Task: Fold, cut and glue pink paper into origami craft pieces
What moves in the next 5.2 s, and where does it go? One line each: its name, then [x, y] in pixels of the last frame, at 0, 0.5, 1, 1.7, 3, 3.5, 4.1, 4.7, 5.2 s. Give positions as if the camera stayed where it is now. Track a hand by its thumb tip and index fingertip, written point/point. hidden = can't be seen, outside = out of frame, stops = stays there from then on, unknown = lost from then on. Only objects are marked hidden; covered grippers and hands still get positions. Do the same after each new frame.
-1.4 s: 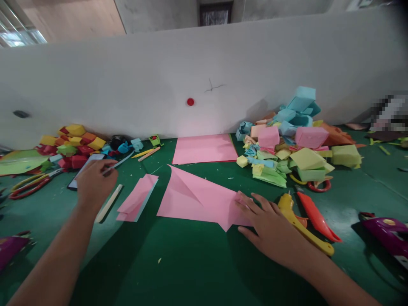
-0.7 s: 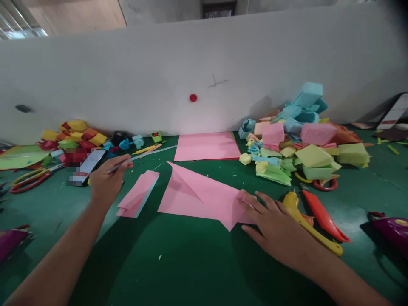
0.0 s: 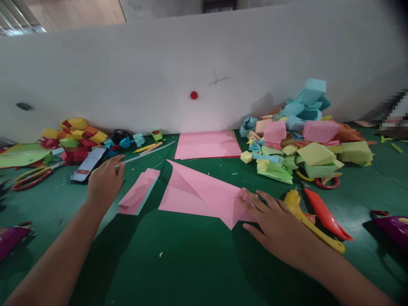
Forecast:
thin light blue paper strip: [148, 153] [165, 166] stops
large folded pink paper sheet: [200, 196] [200, 196] [200, 196] [199, 191] [189, 196] [185, 195] stops
left hand: [126, 164]/[125, 156] [129, 165]/[127, 164] [140, 167]/[141, 166] [221, 235]/[226, 210] [214, 230]/[222, 215] [211, 226]/[215, 216] [210, 225]/[213, 217] [211, 226]/[223, 212] [211, 225]/[222, 213]
right hand: [250, 221]/[237, 199] [249, 221]/[238, 199] [249, 221]/[238, 199] [249, 220]/[237, 198] [224, 232]/[217, 203] [239, 222]/[223, 211] [261, 212]/[235, 207] [269, 215]/[241, 214] [271, 217]/[241, 215]

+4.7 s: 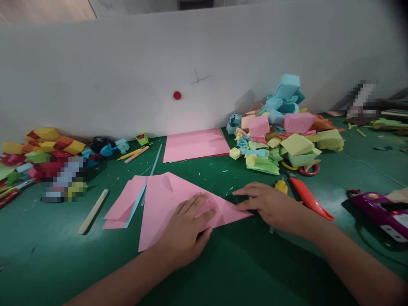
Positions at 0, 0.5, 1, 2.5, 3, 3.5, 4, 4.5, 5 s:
right hand: [261, 209]/[235, 211] [263, 210]/[235, 212] [258, 208]/[237, 215] [268, 209]/[251, 220] [245, 205]/[221, 201] unknown

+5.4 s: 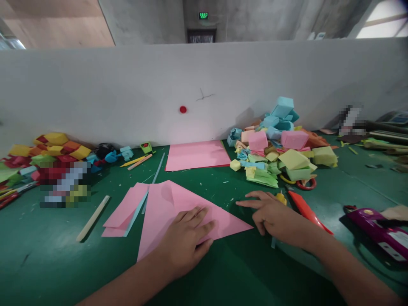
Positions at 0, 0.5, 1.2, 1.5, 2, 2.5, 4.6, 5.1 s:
right hand: [264, 222]/[261, 236] [243, 215]/[224, 212] [255, 216]/[235, 218] [253, 218]/[225, 213] [280, 226]/[253, 233] [249, 213]/[222, 204] [268, 217]/[253, 227] [251, 215]/[228, 212]

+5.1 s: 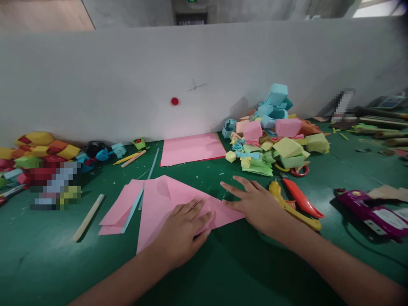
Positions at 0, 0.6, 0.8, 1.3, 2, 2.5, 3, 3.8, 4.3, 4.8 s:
large folded pink paper sheet: [175, 205] [175, 205] [175, 205] [174, 206] [178, 212] [179, 212] [180, 210] [183, 223] [187, 189] [223, 221]
left hand: [208, 231]/[215, 214] [207, 232]/[213, 215] [207, 232]/[214, 215] [222, 213]/[217, 203] [177, 185]/[185, 179] [185, 185]/[193, 177] [183, 194]/[191, 182] [184, 193]/[183, 195] [173, 178]/[165, 183] [202, 238]/[205, 234]
right hand: [246, 206]/[224, 204] [264, 212]/[239, 211] [256, 213]/[224, 205] [248, 212]/[226, 207] [253, 216]/[225, 205] [255, 216]/[224, 205] [259, 216]/[227, 206] [269, 216]/[232, 208] [297, 189]/[286, 184] unknown

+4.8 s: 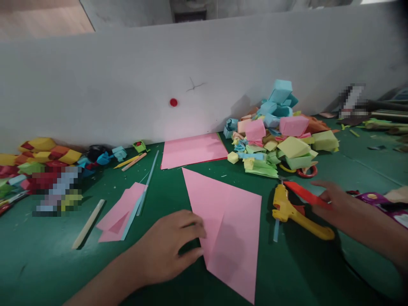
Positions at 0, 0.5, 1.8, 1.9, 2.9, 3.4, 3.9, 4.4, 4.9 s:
large folded pink paper sheet: [226, 228] [218, 220] [218, 219] [218, 218] [219, 221] [219, 223] [207, 235] stops
left hand: [204, 246]/[207, 242] [221, 257]/[229, 234] [234, 257]/[225, 218] [234, 256]/[225, 217] [233, 253]/[225, 216] [233, 255]/[224, 220] [194, 213]/[196, 202] [194, 212]/[197, 195] [194, 212]/[197, 194]

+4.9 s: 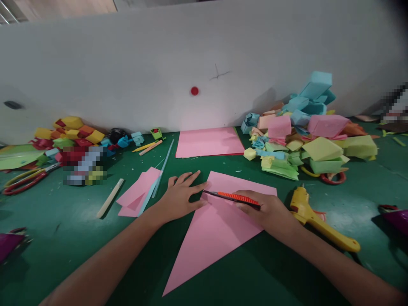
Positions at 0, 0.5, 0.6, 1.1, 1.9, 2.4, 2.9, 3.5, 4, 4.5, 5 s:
red utility knife: [236, 198] [236, 199] [236, 199] [236, 199] [238, 199] [239, 199] [241, 200] [244, 200] [247, 201] [250, 201] [253, 202]
right hand: [237, 202]/[231, 197] [238, 202]/[230, 197] [237, 203]/[230, 197] [238, 203]/[231, 198] [238, 202]/[232, 197] [240, 202]/[233, 197] [243, 203]/[235, 198] [246, 203]/[238, 197] [249, 204]/[240, 197] [253, 203]/[243, 198] [256, 205]/[246, 197]

